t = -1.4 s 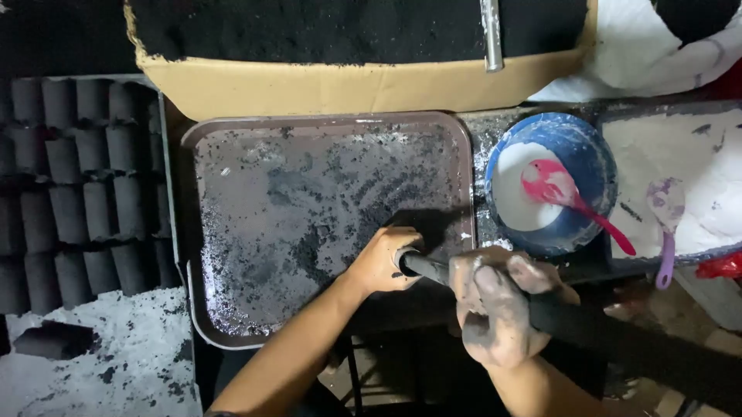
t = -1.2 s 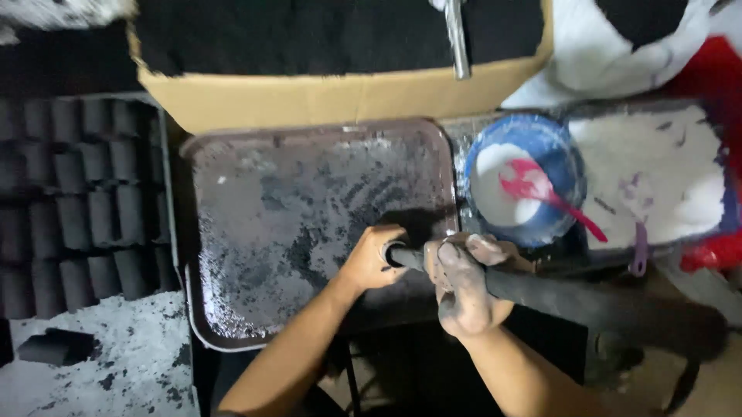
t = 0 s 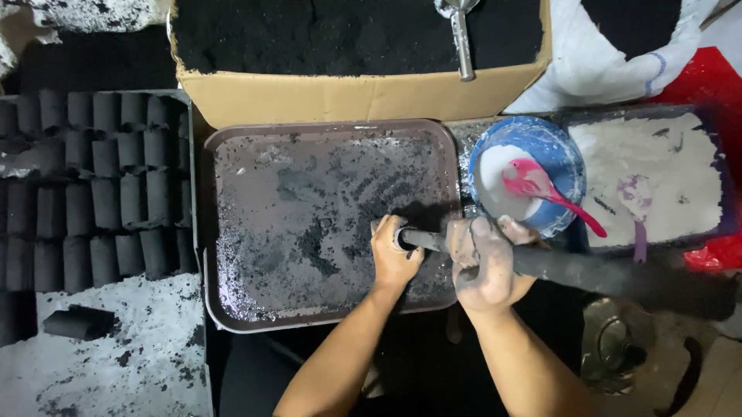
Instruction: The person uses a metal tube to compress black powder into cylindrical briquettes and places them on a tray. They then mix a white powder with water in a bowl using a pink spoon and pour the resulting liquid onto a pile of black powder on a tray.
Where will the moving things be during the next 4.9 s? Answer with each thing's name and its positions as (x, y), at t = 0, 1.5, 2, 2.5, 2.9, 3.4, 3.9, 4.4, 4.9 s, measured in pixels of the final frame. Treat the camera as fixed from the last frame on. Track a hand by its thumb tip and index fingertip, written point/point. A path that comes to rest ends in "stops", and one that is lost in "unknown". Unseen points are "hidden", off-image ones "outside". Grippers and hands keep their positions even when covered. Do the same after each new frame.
short metal tube: (402, 239) (405, 242) (374, 230) (267, 292) (226, 331) outside outside outside outside
long dark rod: (551, 266) (638, 300) (618, 332) (431, 353) (463, 404) (460, 392) (452, 377) outside outside
left hand: (416, 240)/(408, 235) (421, 243)/(412, 239) (381, 213)/(360, 213) (226, 257)/(252, 268) (168, 321)/(212, 289) outside outside outside outside
right hand: (483, 240)/(488, 236) (575, 256)/(582, 272) (552, 286)/(532, 319) (403, 342)/(428, 342) (429, 410)/(431, 375) (472, 410)/(461, 357) (455, 388)/(448, 404) outside outside

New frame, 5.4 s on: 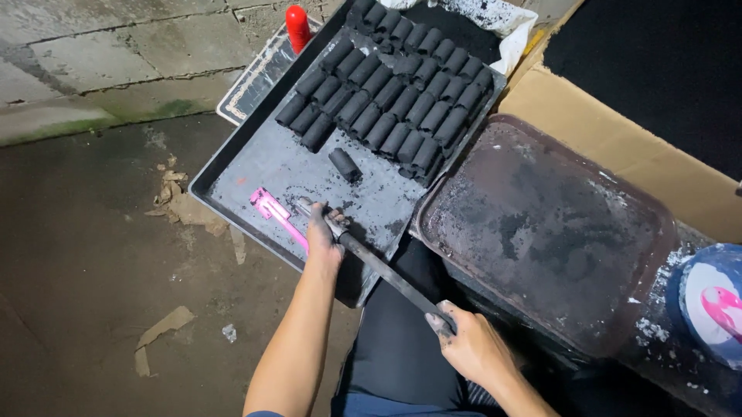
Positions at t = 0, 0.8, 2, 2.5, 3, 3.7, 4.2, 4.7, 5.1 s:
short metal tube: (321, 219) (325, 214) (331, 212) (330, 214) (330, 214) (334, 218) (331, 216) (335, 217) (361, 228)
long dark rod: (397, 284) (399, 277) (402, 275) (403, 278) (404, 279) (396, 271) (394, 266) (398, 266) (399, 258)
black cylindrical briquette: hidden hidden hidden hidden hidden hidden hidden (309, 202) (325, 194)
left hand: (323, 202)/(325, 208) (331, 199)/(331, 203) (333, 196)/(336, 201) (332, 199)/(345, 199) (337, 199)/(336, 207) (341, 206)/(340, 212) (339, 205)/(339, 212) (343, 207)/(344, 215) (370, 214)/(373, 221)
right hand: (441, 328)/(438, 307) (448, 332)/(447, 302) (446, 330)/(445, 301) (444, 330)/(444, 305) (443, 324)/(444, 300) (426, 302)/(425, 294) (426, 299)/(426, 284) (425, 291)/(424, 291) (422, 277)/(423, 266)

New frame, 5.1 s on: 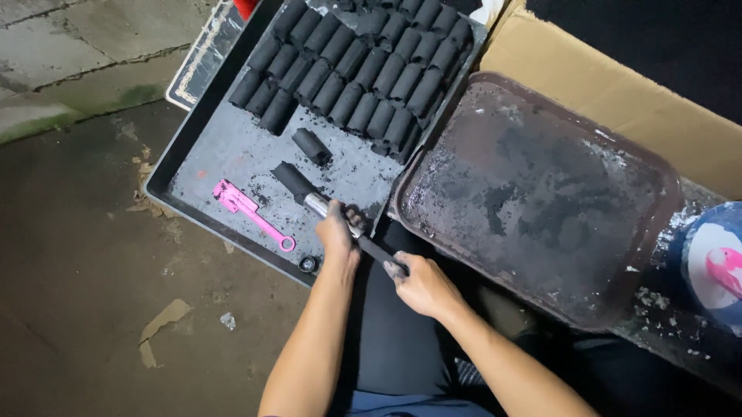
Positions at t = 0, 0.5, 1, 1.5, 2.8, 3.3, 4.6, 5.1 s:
short metal tube: (332, 217) (354, 220) (493, 219) (607, 204) (614, 289) (587, 280) stops
long dark rod: (371, 249) (378, 240) (495, 250) (593, 289) (636, 257) (614, 261) stops
left hand: (338, 202)/(343, 209) (362, 202)/(349, 217) (528, 209)/(520, 217) (672, 207)/(646, 209) (628, 297)/(623, 284) (518, 217)/(491, 188) (475, 233)/(489, 168) (535, 230)/(527, 154)
right hand: (394, 269)/(398, 256) (413, 278)/(414, 261) (524, 298)/(528, 288) (642, 371)/(631, 368) (647, 309)/(674, 306) (589, 230)/(621, 215) (511, 235)/(540, 183) (584, 187)/(616, 174)

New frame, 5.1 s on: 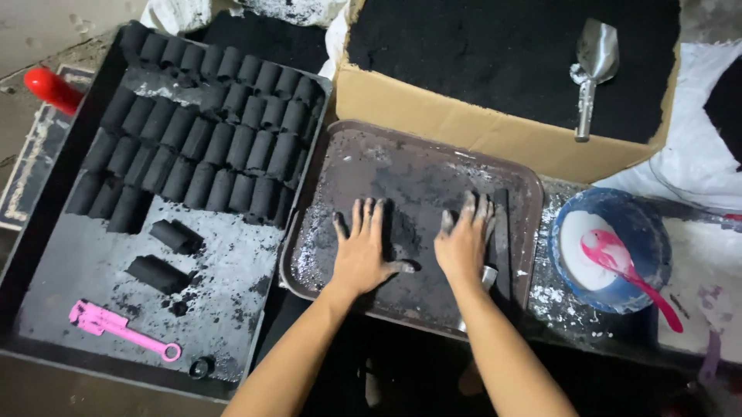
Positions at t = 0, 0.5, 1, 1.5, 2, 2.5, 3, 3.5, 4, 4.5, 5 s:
left hand: (408, 273)/(380, 201) (409, 272)/(381, 198) (379, 282)/(370, 213) (395, 266)/(362, 217) (444, 258)/(390, 213) (432, 252)/(429, 221) (434, 298)/(395, 268) (450, 274)/(401, 253) (447, 310)/(437, 298) (426, 313)/(421, 311) (444, 315)/(428, 315)
right hand: (446, 214)/(469, 196) (442, 227)/(443, 203) (439, 235)/(444, 209) (461, 275)/(442, 245) (488, 326)/(462, 300) (497, 331)/(471, 300) (504, 358)/(488, 321) (516, 370)/(495, 338) (505, 348)/(494, 335) (574, 345)/(570, 333) (611, 347)/(612, 334)

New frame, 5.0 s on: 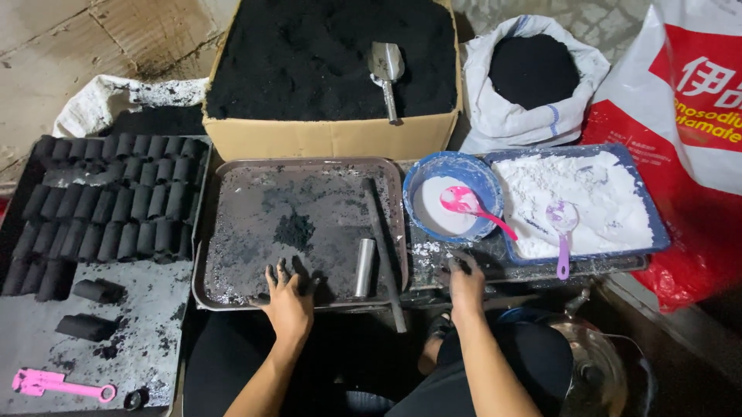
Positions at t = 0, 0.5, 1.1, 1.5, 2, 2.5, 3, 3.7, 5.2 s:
blue bowl with pink spoon: (452, 197) (452, 197) (447, 200) (427, 198) (309, 229) (314, 234) (314, 235) (314, 252) (311, 252)
steel kettle: (594, 371) (594, 371) (594, 371) (594, 371) (594, 371) (594, 371) (577, 368) (576, 370) hidden
left hand: (319, 280)/(309, 285) (314, 280)/(303, 288) (310, 283)/(308, 280) (299, 275)/(295, 271) (239, 211)/(240, 210) (263, 235)/(271, 233) (271, 249)/(254, 250) (274, 289)/(273, 279) (267, 296)/(269, 293)
right hand: (439, 260)/(447, 253) (464, 239)/(465, 241) (466, 238)/(472, 233) (453, 237)/(461, 231) (345, 243)/(365, 232) (535, 295)/(536, 283) (635, 380)/(665, 380) (616, 392)/(612, 381) unknown

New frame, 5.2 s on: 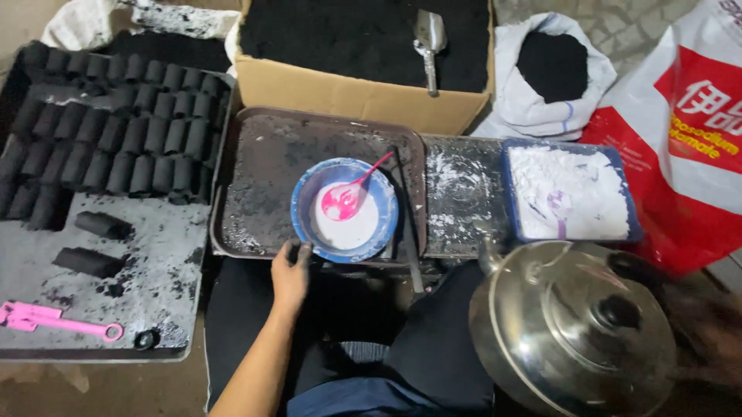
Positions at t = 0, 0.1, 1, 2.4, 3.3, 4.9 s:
steel kettle: hidden (552, 317) (451, 248) (431, 248) hidden (556, 328)

